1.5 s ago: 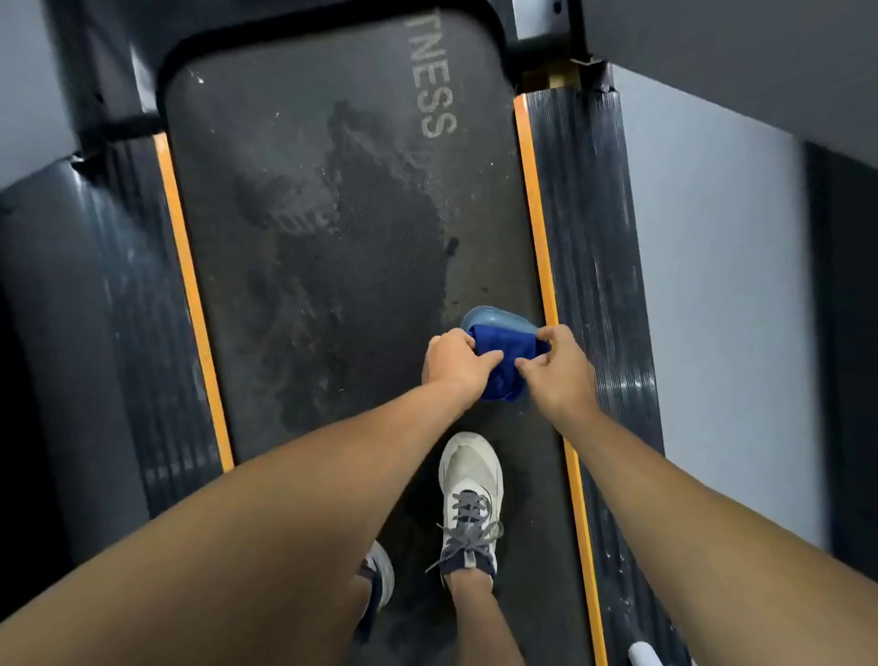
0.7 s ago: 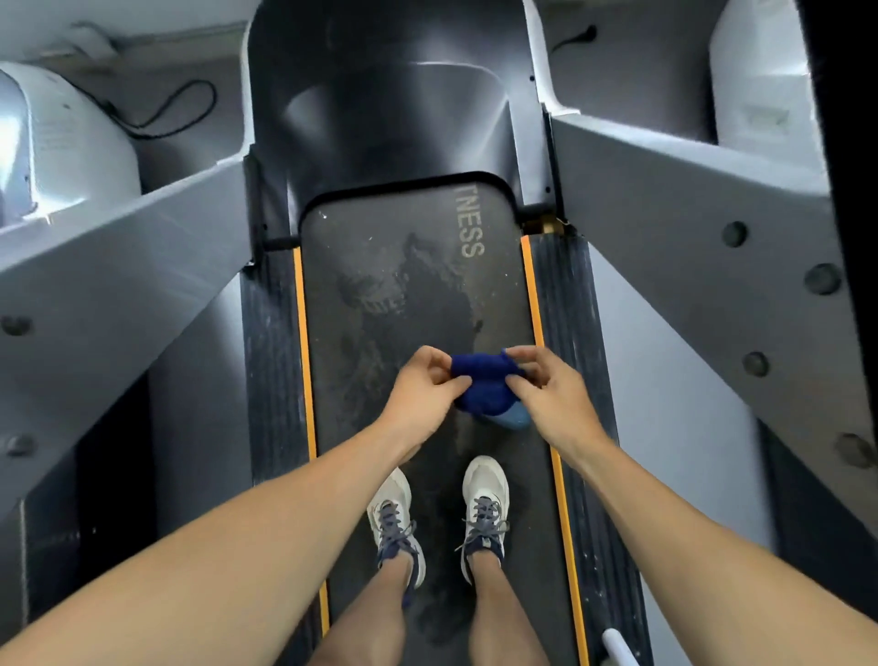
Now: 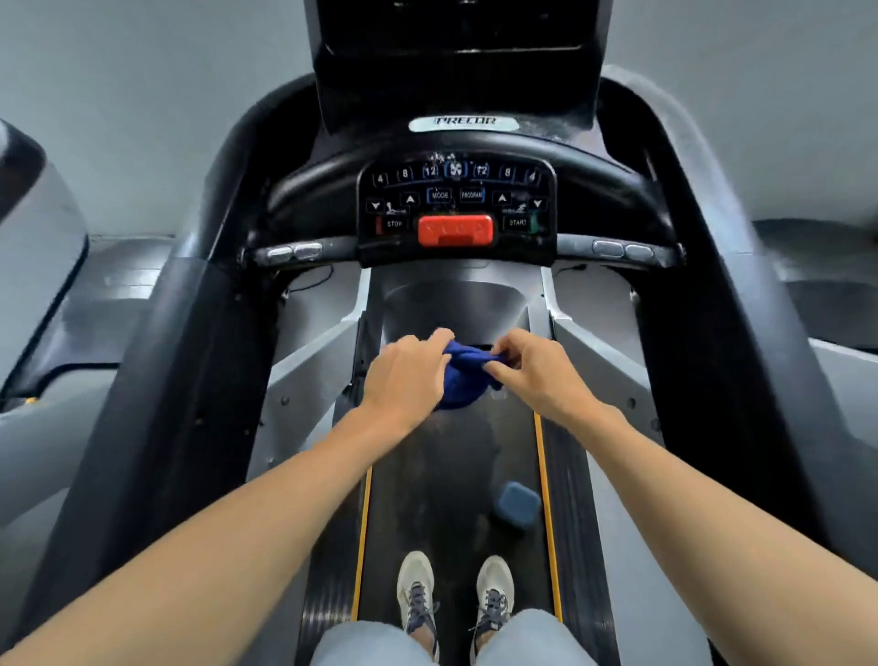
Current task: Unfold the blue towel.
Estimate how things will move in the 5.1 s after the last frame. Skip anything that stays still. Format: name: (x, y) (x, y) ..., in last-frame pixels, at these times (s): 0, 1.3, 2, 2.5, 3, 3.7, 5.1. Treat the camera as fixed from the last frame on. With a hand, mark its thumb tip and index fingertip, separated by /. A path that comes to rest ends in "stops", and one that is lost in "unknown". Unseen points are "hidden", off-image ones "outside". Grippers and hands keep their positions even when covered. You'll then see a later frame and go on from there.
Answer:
blue towel: (465, 375) (400, 236) (422, 188) (403, 241) (392, 258) (386, 223) (388, 235)
left hand: (444, 351)/(446, 337) (377, 193)/(389, 177) (434, 205)/(391, 169) (376, 155)/(384, 222) (372, 193)/(388, 223) (340, 193)/(362, 225) (341, 198)/(345, 197)
right hand: (491, 367)/(496, 363) (434, 195)/(443, 197) (380, 144)/(392, 143) (394, 196)/(411, 185) (397, 224)/(390, 200) (441, 161)/(449, 155) (393, 143)/(414, 124)

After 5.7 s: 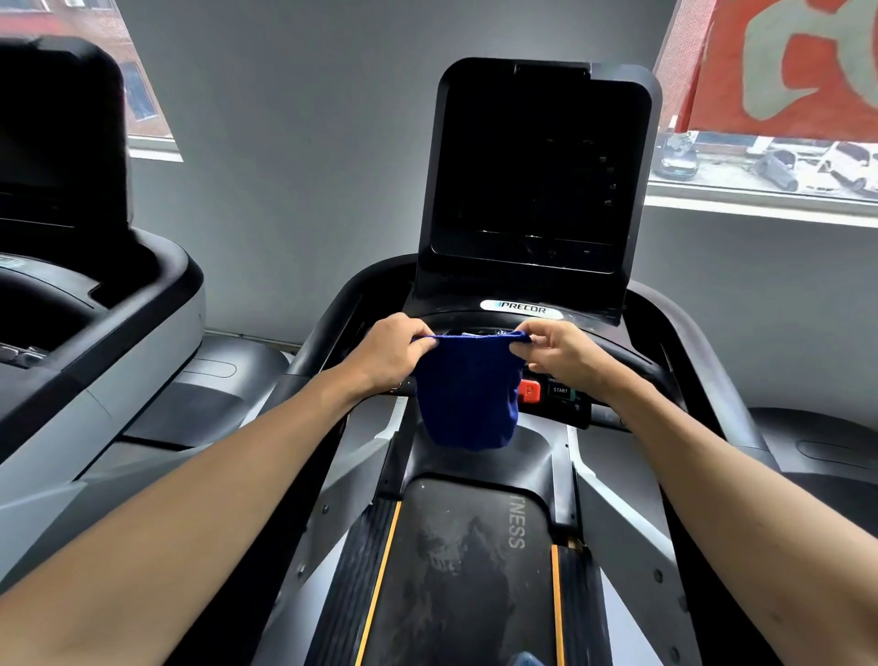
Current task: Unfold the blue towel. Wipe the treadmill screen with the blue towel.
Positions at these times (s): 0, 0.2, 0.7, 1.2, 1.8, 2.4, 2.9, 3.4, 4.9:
blue towel: (469, 389) (465, 392) (459, 404) (448, 411) (464, 413) (495, 385) (495, 362) (461, 328) (441, 192)
left hand: (431, 338)/(432, 342) (427, 323)/(415, 348) (423, 330)/(414, 353) (439, 434)/(432, 397) (434, 383)/(426, 403) (479, 361)/(490, 365) (466, 347)/(469, 353) (434, 323)/(430, 320) (411, 231)/(416, 214)
right hand: (513, 347)/(512, 352) (508, 342)/(506, 352) (497, 333)/(507, 351) (486, 420)/(483, 394) (489, 372)/(494, 378) (499, 371)/(503, 350) (497, 357)/(510, 351) (463, 321)/(457, 315) (431, 213)/(437, 189)

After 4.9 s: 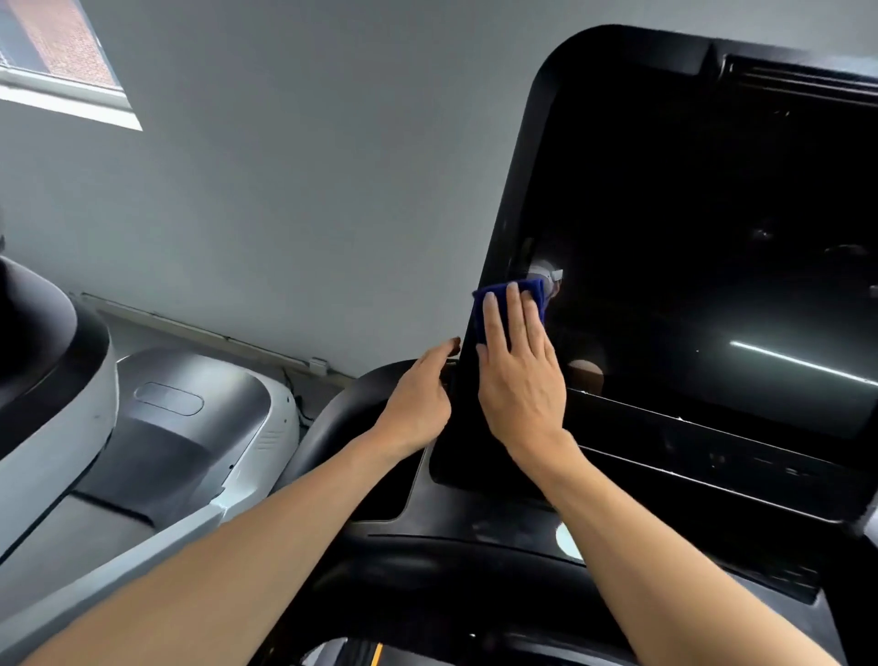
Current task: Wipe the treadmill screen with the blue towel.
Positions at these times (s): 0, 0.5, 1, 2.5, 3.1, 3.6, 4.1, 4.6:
blue towel: (510, 308) (497, 355) (564, 406) (555, 408) (503, 399) (587, 379) (557, 411) (642, 400)
left hand: (440, 376)/(454, 335) (425, 387)/(455, 346) (469, 398)/(481, 346) (438, 415)/(480, 352) (431, 403)/(474, 348) (496, 428)/(516, 368) (489, 420)/(513, 372) (489, 426)/(521, 371)
right hand: (485, 347)/(502, 300) (480, 395)/(495, 348) (538, 447)/(559, 401) (540, 434)/(552, 396) (510, 422)/(504, 384) (590, 411)/(594, 369) (556, 439)/(565, 404) (639, 428)/(661, 393)

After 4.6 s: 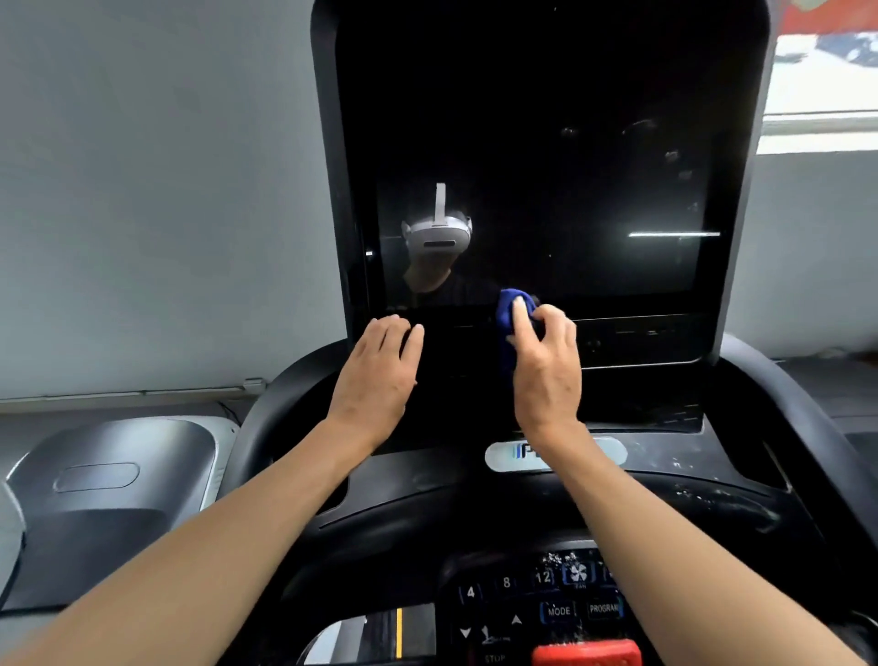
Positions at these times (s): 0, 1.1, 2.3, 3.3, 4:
blue towel: (519, 316) (548, 354) (533, 338) (618, 349) (662, 362)
left hand: (395, 387)/(405, 326) (488, 378)/(473, 297) (460, 387)/(471, 303) (523, 376)/(542, 310) (557, 370)/(561, 317)
right hand: (524, 341)/(531, 304) (539, 356)/(586, 348) (526, 364)/(543, 327) (604, 366)/(637, 340) (660, 361)/(699, 356)

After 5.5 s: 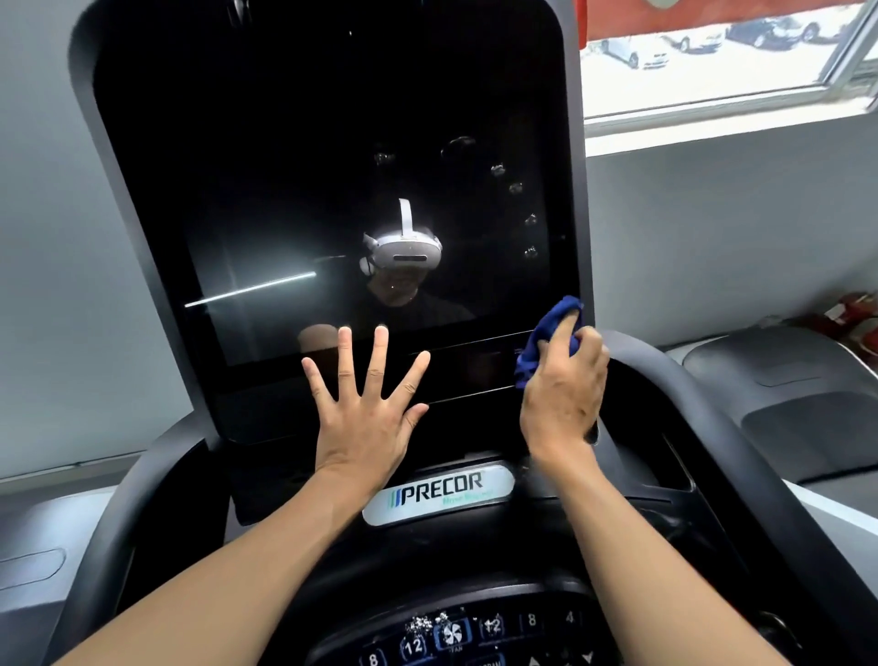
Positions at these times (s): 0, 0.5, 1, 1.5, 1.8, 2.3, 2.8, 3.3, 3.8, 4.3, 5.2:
blue towel: (550, 339) (529, 346) (562, 359) (540, 337) (489, 345) (532, 314) (524, 273) (441, 290) (408, 314) (416, 281) (294, 314)
left hand: (422, 405)/(416, 350) (421, 406)/(416, 349) (422, 402)/(417, 349) (421, 405)/(417, 350) (393, 393)/(385, 332) (386, 395)/(352, 324) (387, 395)/(351, 323) (359, 413)/(325, 325) (357, 414)/(324, 327) (292, 428)/(217, 356) (271, 450)/(208, 377)
right hand: (547, 347)/(579, 319) (539, 353)/(562, 321) (575, 374)/(594, 349) (551, 367)/(567, 323) (496, 379)/(507, 333) (539, 335)/(561, 297) (521, 278)/(561, 259) (436, 304)/(462, 267) (416, 338)/(423, 292) (410, 292)/(450, 259) (292, 338)/(303, 286)

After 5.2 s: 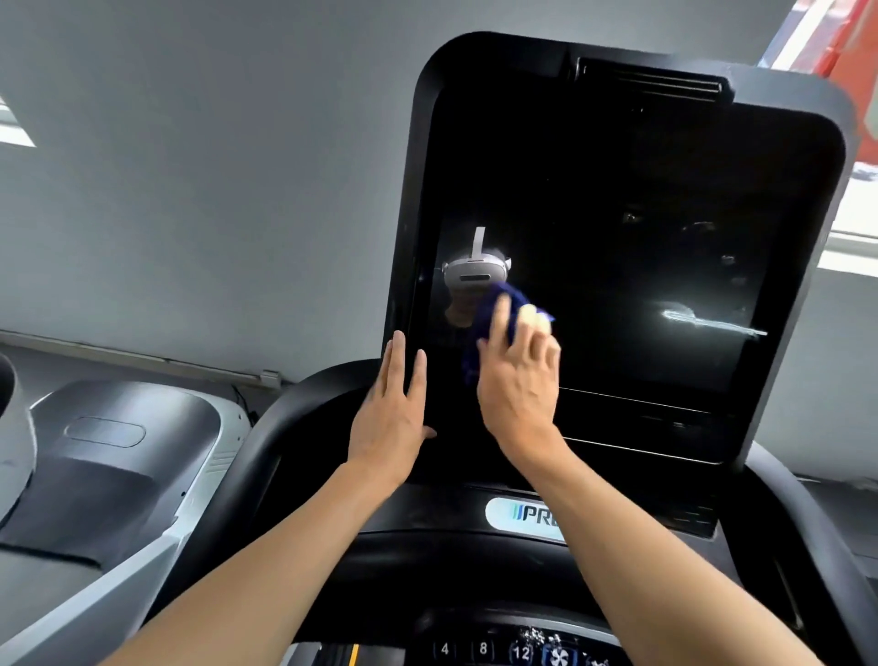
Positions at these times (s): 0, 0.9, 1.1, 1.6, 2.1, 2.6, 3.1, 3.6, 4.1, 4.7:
blue towel: (502, 321) (457, 347) (436, 272) (428, 300) (431, 313) (456, 278) (469, 250) (458, 264) (447, 289) (470, 271)
left hand: (434, 426)/(414, 347) (384, 415)/(405, 348) (391, 410)/(406, 347) (396, 400)/(389, 423) (397, 382)/(414, 374) (456, 328)/(463, 272) (453, 294)/(473, 273) (459, 294)/(453, 238) (433, 327)/(442, 272) (460, 306)/(467, 253)
right hand: (491, 340)/(520, 302) (459, 375)/(462, 330) (433, 290)/(453, 244) (424, 324)/(441, 277) (427, 344)/(433, 296) (520, 374)/(560, 298) (513, 379)/(556, 307) (513, 375)/(558, 302) (584, 404)/(607, 300) (599, 410)/(601, 329)

